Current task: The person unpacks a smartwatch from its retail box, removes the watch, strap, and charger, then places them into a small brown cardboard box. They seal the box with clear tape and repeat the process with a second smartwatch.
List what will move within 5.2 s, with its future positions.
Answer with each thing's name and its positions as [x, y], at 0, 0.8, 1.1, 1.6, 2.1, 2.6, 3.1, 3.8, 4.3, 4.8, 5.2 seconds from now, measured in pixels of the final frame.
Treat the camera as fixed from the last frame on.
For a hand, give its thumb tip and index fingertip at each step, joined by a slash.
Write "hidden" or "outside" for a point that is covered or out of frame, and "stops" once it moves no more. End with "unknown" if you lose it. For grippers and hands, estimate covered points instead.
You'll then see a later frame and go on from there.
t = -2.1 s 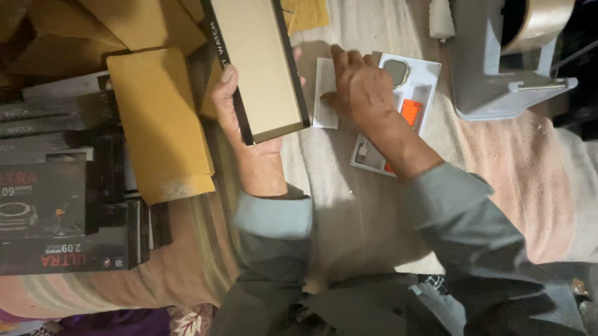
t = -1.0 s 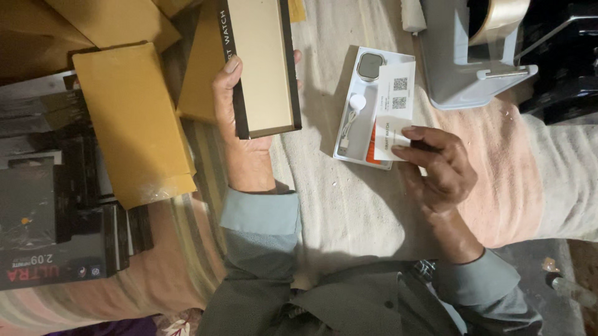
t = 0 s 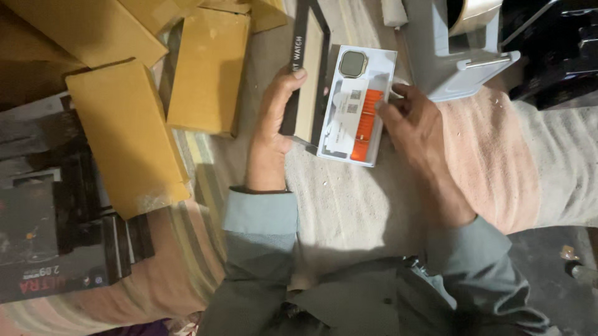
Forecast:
black smartwatch box lid: [306, 73] [317, 82] [325, 85] [326, 81] [330, 82] [374, 109] [359, 107] [372, 133] [412, 169] [382, 172] [371, 192]
white tray with watch, orange strap and charger: [358, 105] [389, 105] [377, 118] [380, 120] [380, 120] [380, 120] hidden hidden hidden hidden hidden
white leaflet with QR codes: [348, 116] [355, 146] [353, 149] [346, 130] [344, 117] hidden hidden hidden hidden hidden hidden
small brown cardboard box: [209, 71] [209, 71] [209, 71] [209, 71] [209, 71] [209, 71] [209, 71] [209, 71] [289, 123] [331, 140] [464, 213]
left hand: [297, 73]/[309, 65] [314, 111]/[320, 63] [321, 107]/[325, 70] [321, 103]/[326, 66] [325, 106]/[330, 68] [367, 148]/[375, 87] [364, 143]/[396, 93] [276, 87]/[214, 42] [278, 98]/[247, 96] [320, 54]/[307, 72] [437, 169]/[425, 164]
right hand: [386, 106]/[393, 97] [389, 127]/[384, 119] [380, 130]/[372, 139] [350, 154]/[347, 171] [341, 168]/[333, 149] [384, 157]/[389, 151] [396, 152]/[407, 137] [402, 131]/[392, 133] [455, 166]/[446, 156] [421, 170]/[420, 189] [486, 157]/[471, 155]

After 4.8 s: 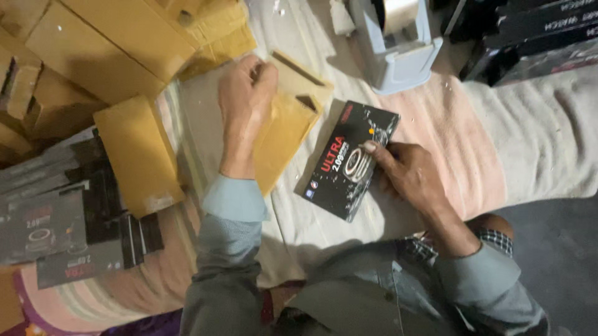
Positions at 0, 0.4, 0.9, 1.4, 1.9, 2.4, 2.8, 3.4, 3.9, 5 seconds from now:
black smartwatch box lid: [350, 160] [344, 179] [344, 179] [344, 179] [344, 179] [351, 163] [319, 154] outside outside [324, 4]
small brown cardboard box: [282, 131] [324, 151] [327, 160] [323, 138] [304, 85] [264, 34] [224, 72] [257, 51] [260, 47] [255, 57]
left hand: [268, 68]/[264, 83] [324, 129]/[311, 125] [312, 154]/[334, 118] [311, 120]/[324, 86] [289, 77]/[301, 47] [251, 59]/[267, 36] [198, 70]/[214, 50] [253, 42]/[269, 32] [259, 37]/[270, 32] [270, 23]/[279, 35]
right hand: [371, 149]/[380, 168] [370, 117]/[377, 121] [357, 93]/[359, 109] [367, 117]/[356, 102] [359, 79]/[349, 74] [357, 140]/[390, 93] [304, 151]/[326, 91] outside outside [330, 10]/outside

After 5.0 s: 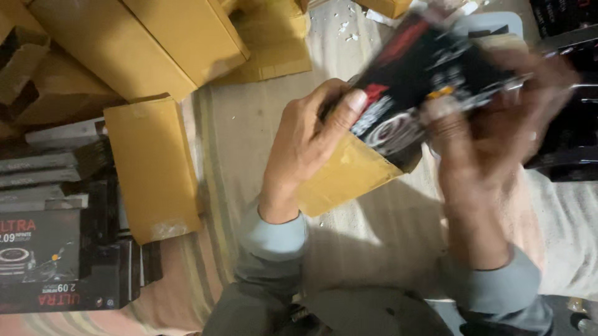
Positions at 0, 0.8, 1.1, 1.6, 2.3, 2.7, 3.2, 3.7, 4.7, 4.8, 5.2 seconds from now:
black smartwatch box lid: [425, 93] [401, 116] [402, 119] [398, 132] hidden hidden hidden hidden hidden hidden hidden
small brown cardboard box: [348, 170] [377, 165] [379, 167] [375, 180] [369, 198] [361, 204] [335, 223] [306, 159] [308, 147] stops
piece of clear tape: hidden hidden hidden hidden hidden hidden hidden hidden [499, 107] [505, 112] [512, 144]
left hand: [355, 99]/[352, 102] [380, 102]/[377, 101] [382, 106]/[357, 83] [385, 112]/[395, 99] [393, 127]/[388, 127] [384, 124]/[382, 127] [381, 251]/[364, 154] [352, 197]/[377, 157] [452, 168]/[464, 161] [451, 167]/[460, 162] [445, 149]/[469, 156]
right hand: [434, 108]/[470, 87] [416, 135]/[432, 120] [463, 126]/[462, 106] [432, 131]/[431, 117] [425, 138]/[419, 133] [406, 155]/[406, 152] [400, 181]/[389, 170] [550, 181]/[552, 165] [518, 107]/[514, 122] [524, 108]/[514, 120] [524, 151]/[515, 161]

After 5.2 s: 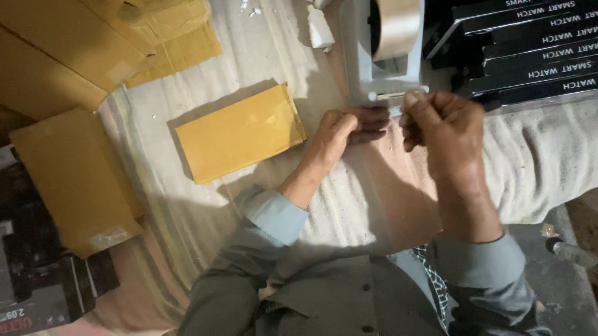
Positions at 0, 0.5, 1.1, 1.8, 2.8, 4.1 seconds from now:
small brown cardboard box: [240, 133] [240, 133] [240, 133] [240, 133] [297, 230] [313, 195]
piece of clear tape: [400, 93] [400, 123] [403, 126] [398, 174] [294, 182] [302, 158]
left hand: [356, 112]/[381, 114] [368, 106]/[385, 113] [400, 117]/[403, 119] [328, 196]/[323, 123] [284, 188]/[261, 175] [289, 190]/[269, 164]
right hand: [411, 98]/[407, 110] [403, 127]/[408, 115] [399, 127]/[398, 127] [406, 187]/[403, 175] [306, 179]/[323, 137] [314, 175]/[356, 134]

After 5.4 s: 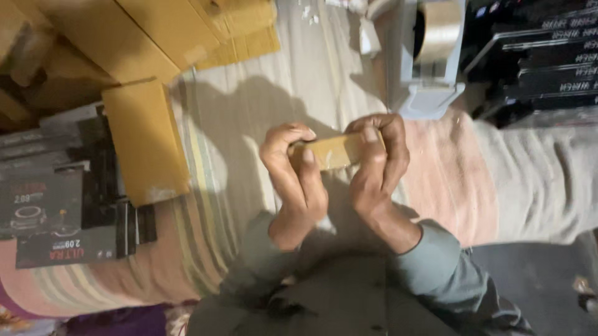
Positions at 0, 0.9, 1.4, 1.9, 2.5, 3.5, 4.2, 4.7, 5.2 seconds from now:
small brown cardboard box: [338, 152] [315, 131] [315, 115] [315, 120] [311, 155] [306, 154] [307, 156] [311, 148] [315, 145]
left hand: [306, 146]/[294, 124] [297, 119]/[269, 101] [312, 101]/[285, 91] [281, 117]/[288, 124] [311, 138]/[296, 132] [318, 199]/[294, 132] [320, 190]/[293, 141] [313, 184]/[294, 144] [313, 170]/[290, 145]
right hand: [370, 134]/[364, 132] [301, 118]/[346, 84] [325, 101]/[348, 88] [362, 108]/[366, 115] [319, 133]/[327, 124] [320, 189]/[322, 133] [325, 188]/[324, 141] [331, 179]/[335, 139] [341, 161]/[349, 139]

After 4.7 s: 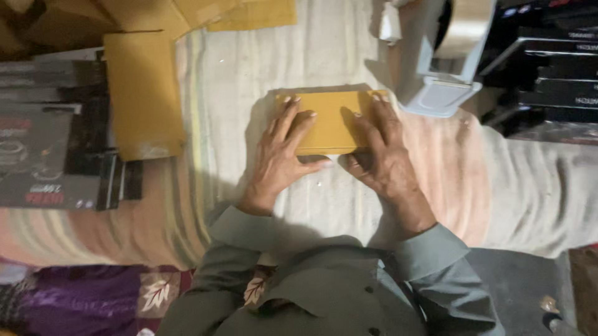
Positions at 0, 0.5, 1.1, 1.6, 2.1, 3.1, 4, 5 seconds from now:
small brown cardboard box: [331, 121] [335, 119] [329, 105] [328, 95] [309, 60] [342, 47] outside hidden
left hand: [322, 161]/[309, 117] [325, 147]/[306, 116] [310, 140]/[295, 100] [310, 127]/[294, 92] [293, 70]/[237, 16] [228, 20]/[266, 7] [277, 6]/[290, 5] [308, 20]/[321, 21]
right hand: [343, 158]/[356, 116] [355, 141]/[370, 118] [362, 135]/[358, 107] [367, 120]/[361, 92] [348, 82]/[360, 53] [435, 43]/[424, 42] outside [525, 105]/[546, 83]

